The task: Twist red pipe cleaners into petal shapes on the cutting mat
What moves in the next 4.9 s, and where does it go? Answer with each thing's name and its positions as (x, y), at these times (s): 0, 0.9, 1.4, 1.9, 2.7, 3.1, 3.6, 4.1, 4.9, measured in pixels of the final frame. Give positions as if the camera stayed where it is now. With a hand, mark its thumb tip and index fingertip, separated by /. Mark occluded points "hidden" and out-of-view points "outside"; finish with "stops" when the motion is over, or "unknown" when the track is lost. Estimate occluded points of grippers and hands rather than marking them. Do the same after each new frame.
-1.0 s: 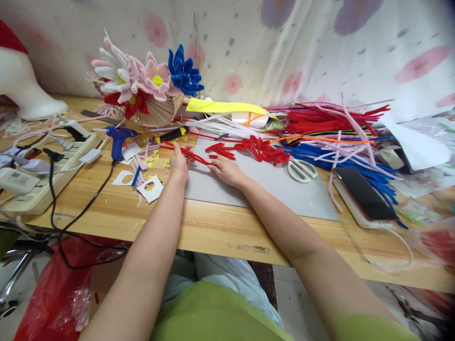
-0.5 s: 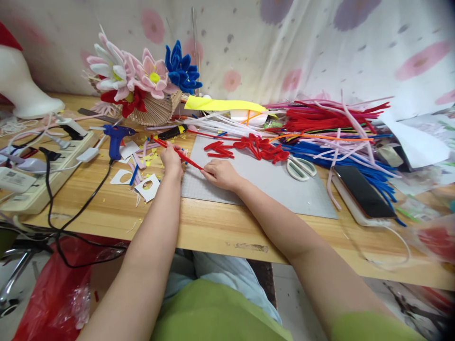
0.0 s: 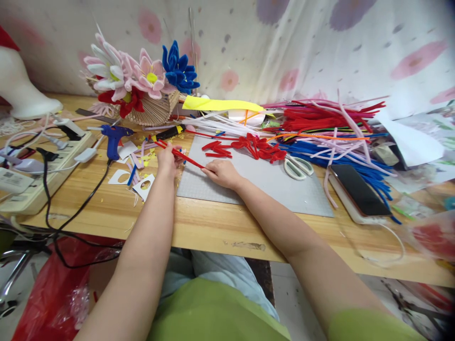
red pipe cleaner bundle: (183, 156) (188, 158) (190, 154) (196, 140) (184, 141) (193, 145) (202, 147) (200, 147) (207, 148)
short red pipe cleaner piece: hidden hidden hidden hidden hidden (217, 149) (211, 156) (210, 157) (217, 159)
right hand: (202, 169)/(206, 176) (196, 172)/(202, 180) (199, 168)/(205, 176) (203, 158)/(205, 172) (208, 157)/(210, 164) (220, 156)/(218, 156) (213, 154)/(216, 152) (212, 156)/(215, 150) (220, 153)/(222, 145)

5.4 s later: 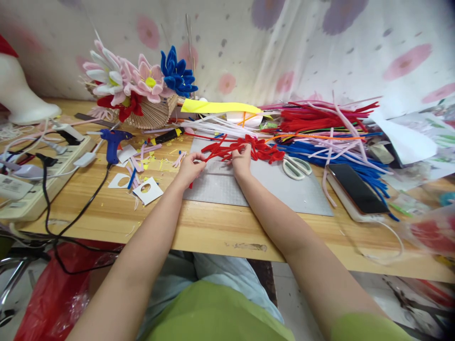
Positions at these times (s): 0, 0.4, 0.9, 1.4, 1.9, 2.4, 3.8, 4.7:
red pipe cleaner bundle: (209, 156) (202, 147) (213, 156) (214, 154) (224, 152) (222, 157) (198, 152) (200, 152)
short red pipe cleaner piece: (231, 155) (229, 155) (218, 164) hidden hidden hidden hidden hidden
left hand: (205, 165)/(205, 160) (200, 157)/(199, 156) (209, 161)/(210, 160) (208, 158)/(207, 160) (214, 162)/(209, 164) (220, 164)/(219, 167) (202, 152)/(203, 157) (209, 154)/(205, 157)
right hand: (233, 149)/(239, 147) (232, 150)/(237, 148) (219, 155)/(223, 151) (213, 149)/(211, 154) (235, 138)/(232, 144) (222, 143)/(220, 152) (213, 155)/(214, 156) (209, 157)/(207, 163)

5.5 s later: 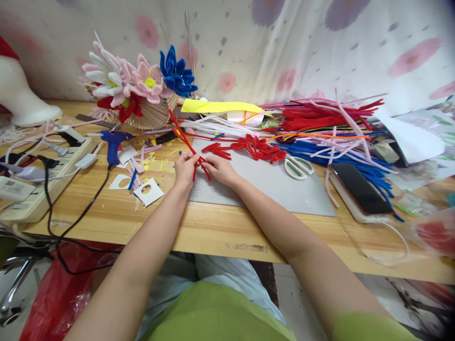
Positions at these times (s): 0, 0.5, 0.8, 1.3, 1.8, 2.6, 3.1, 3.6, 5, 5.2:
left hand: (201, 153)/(196, 159) (205, 150)/(199, 154) (195, 142)/(198, 146) (194, 141)/(197, 148) (182, 140)/(184, 148) (204, 149)/(201, 154) (201, 148)/(202, 153) (188, 146)/(190, 147) (205, 154)/(204, 159) (206, 155)/(206, 159)
right hand: (201, 163)/(205, 169) (199, 156)/(200, 163) (202, 156)/(205, 165) (198, 164)/(200, 168) (193, 161)/(199, 171) (197, 158)/(201, 168) (197, 161)/(200, 170) (196, 165)/(206, 178) (215, 157)/(217, 159) (215, 152)/(219, 155)

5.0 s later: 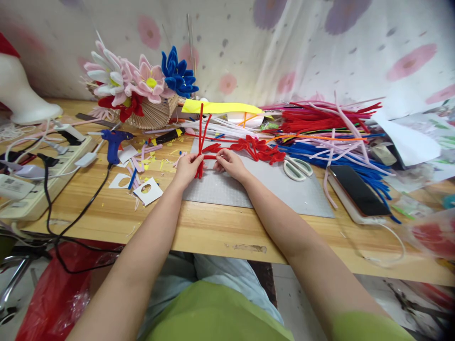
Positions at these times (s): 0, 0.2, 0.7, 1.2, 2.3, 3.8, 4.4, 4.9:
red pipe cleaner bundle: (200, 151) (201, 151) (209, 153) (212, 155) (213, 160) (208, 155) stops
short red pipe cleaner piece: (210, 157) (211, 157) (231, 157) (225, 157) hidden hidden hidden hidden
left hand: (205, 154)/(204, 159) (206, 155)/(206, 159) (208, 160)/(209, 162) (211, 164)/(210, 169) (214, 167)/(213, 173) (214, 159)/(209, 158) (210, 156)/(205, 157) (210, 156)/(206, 157)
right hand: (215, 157)/(217, 159) (215, 153)/(219, 156) (230, 147)/(232, 148) (226, 145)/(229, 148) (211, 163)/(213, 162) (209, 158)/(214, 158) (210, 166)/(213, 168) (206, 161)/(211, 164)

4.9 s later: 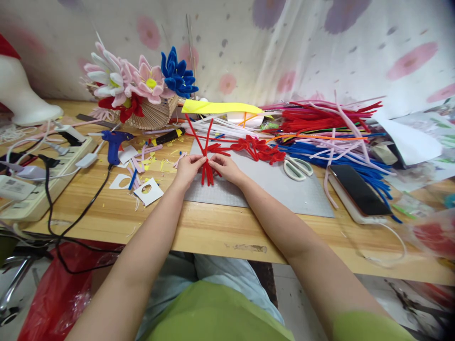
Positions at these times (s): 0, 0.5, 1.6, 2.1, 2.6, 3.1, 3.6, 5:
left hand: (210, 157)/(206, 157) (212, 167)/(208, 163) (209, 166)/(205, 160) (210, 164)/(206, 153) (210, 161)/(206, 156) (209, 158)/(205, 156) (169, 133)/(184, 139) (191, 116)/(199, 122)

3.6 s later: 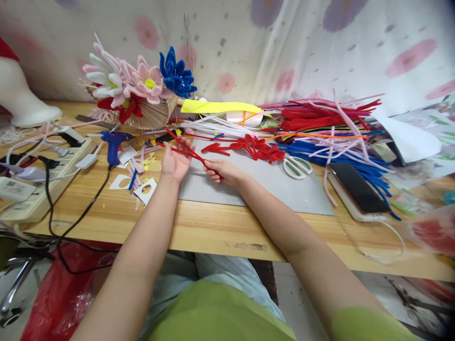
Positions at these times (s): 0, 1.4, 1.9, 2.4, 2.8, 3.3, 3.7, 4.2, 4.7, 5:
red pipe cleaner bundle: (197, 156) (208, 148) (198, 148) (202, 145) (215, 143) (217, 148) (212, 147) (213, 153) (213, 152) (210, 148)
left hand: (168, 133)/(184, 139) (190, 116)/(198, 122) (188, 121)/(184, 117) (192, 118)/(188, 115) (213, 137)/(220, 143) (217, 154)/(220, 159) unknown
right hand: (201, 162)/(205, 170) (212, 157)/(212, 167) unknown

